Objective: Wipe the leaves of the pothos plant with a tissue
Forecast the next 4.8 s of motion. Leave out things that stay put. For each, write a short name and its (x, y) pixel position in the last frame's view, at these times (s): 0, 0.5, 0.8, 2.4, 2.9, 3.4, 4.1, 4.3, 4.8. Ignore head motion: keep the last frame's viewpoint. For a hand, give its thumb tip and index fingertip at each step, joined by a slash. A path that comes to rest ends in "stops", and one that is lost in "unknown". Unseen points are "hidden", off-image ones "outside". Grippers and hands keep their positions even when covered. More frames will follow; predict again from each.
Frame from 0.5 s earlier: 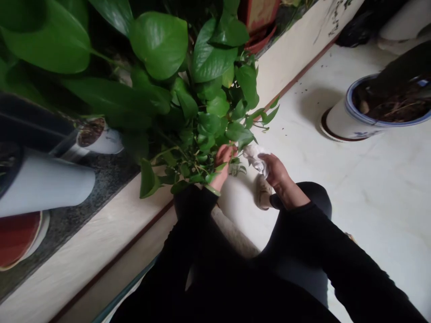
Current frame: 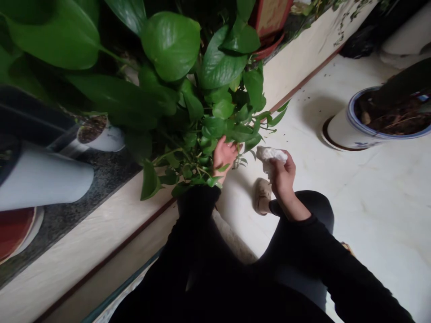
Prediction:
crumpled white tissue: (271, 157) (231, 133) (245, 148) (242, 156) (243, 157) (236, 155) (268, 156) (276, 153) (250, 147)
left hand: (224, 136)/(233, 133) (227, 133)/(238, 131) (228, 133)/(242, 131) (231, 139)/(238, 140) (230, 138)/(237, 140) (227, 136)/(237, 140) (226, 137)/(231, 138) (237, 142)/(234, 146) (244, 147)/(242, 146)
right hand: (270, 158)/(271, 157) (235, 140)/(226, 134) (250, 159)/(239, 151) (246, 167)/(233, 160) (249, 168)/(236, 161) (240, 166)/(227, 160) (271, 156)/(264, 154) (280, 148)/(275, 148) (251, 161)/(240, 150)

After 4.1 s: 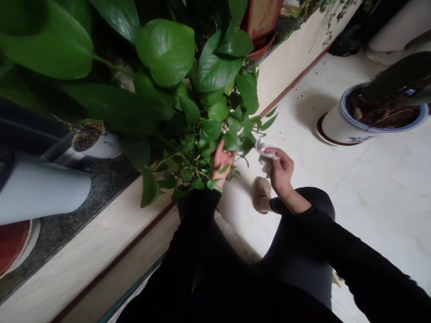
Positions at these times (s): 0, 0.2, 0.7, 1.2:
crumpled white tissue: (267, 155) (274, 152) (248, 147) (251, 137)
left hand: (223, 138)/(228, 139) (235, 143)/(232, 147) (242, 148)/(240, 147) (244, 145)/(238, 150)
right hand: (269, 156)/(262, 153) (278, 147)/(273, 147) (250, 161)/(238, 151) (254, 154)/(244, 140)

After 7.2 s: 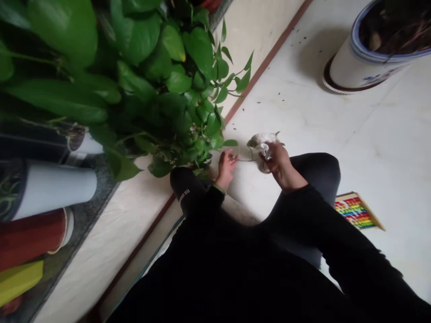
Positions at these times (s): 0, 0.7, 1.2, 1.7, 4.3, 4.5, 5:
crumpled white tissue: (257, 140) (237, 197) (267, 203) (225, 220) (241, 110) (239, 109) (229, 128)
left hand: (228, 152)/(231, 151) (226, 179)/(223, 174) (216, 173)/(215, 159) (215, 171)/(208, 159) (228, 120)/(226, 126) (224, 126)/(227, 134) (218, 136)/(221, 136)

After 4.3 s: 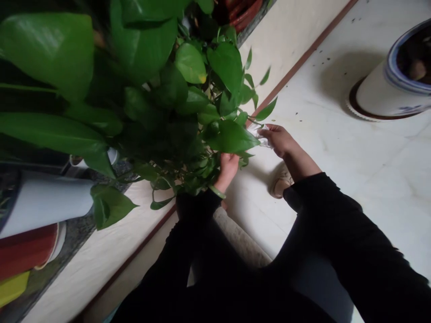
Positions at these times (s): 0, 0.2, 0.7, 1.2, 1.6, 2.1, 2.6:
crumpled white tissue: (259, 135) (258, 137) (246, 159) (236, 124) (246, 173) (287, 174) (289, 185)
left hand: (243, 144)/(240, 150) (239, 154)/(241, 162) (230, 161)/(234, 162) (229, 160)/(232, 163) (232, 157)/(237, 156) (236, 158)/(240, 160) (239, 177)/(238, 172)
right hand: (253, 130)/(259, 132) (257, 132)/(258, 133) (239, 161)/(241, 159) (246, 144)/(242, 138) (236, 180)/(241, 171) (273, 169)/(275, 172) (278, 171)/(282, 175)

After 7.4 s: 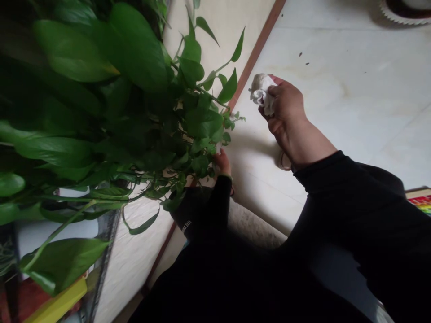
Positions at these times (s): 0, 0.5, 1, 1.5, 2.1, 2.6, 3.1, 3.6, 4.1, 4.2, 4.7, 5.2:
crumpled white tissue: (262, 93) (261, 95) (264, 109) (297, 188) (285, 204) (282, 212) (268, 205) (277, 199) (252, 183) (268, 182) (242, 191) (240, 184)
right hand: (258, 79)/(260, 78) (256, 83)/(260, 81) (260, 96)/(264, 94) (303, 190)/(298, 177) (273, 206)/(276, 192) (268, 208)/(275, 203) (256, 203)/(268, 200) (281, 201)/(284, 193) (253, 188)/(255, 183) (267, 187)/(268, 184) (242, 200)/(239, 192) (242, 192)/(242, 186)

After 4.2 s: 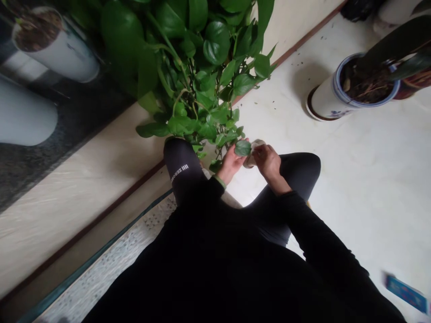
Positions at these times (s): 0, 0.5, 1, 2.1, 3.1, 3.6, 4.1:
crumpled white tissue: (256, 149) (237, 151) (239, 144) (234, 143) (239, 163) hidden hidden
right hand: (254, 151)/(254, 151) (235, 158)/(232, 154) (239, 149)/(237, 148) (238, 149)/(234, 147) (240, 162)/(239, 164) (228, 163)/(231, 151) unknown

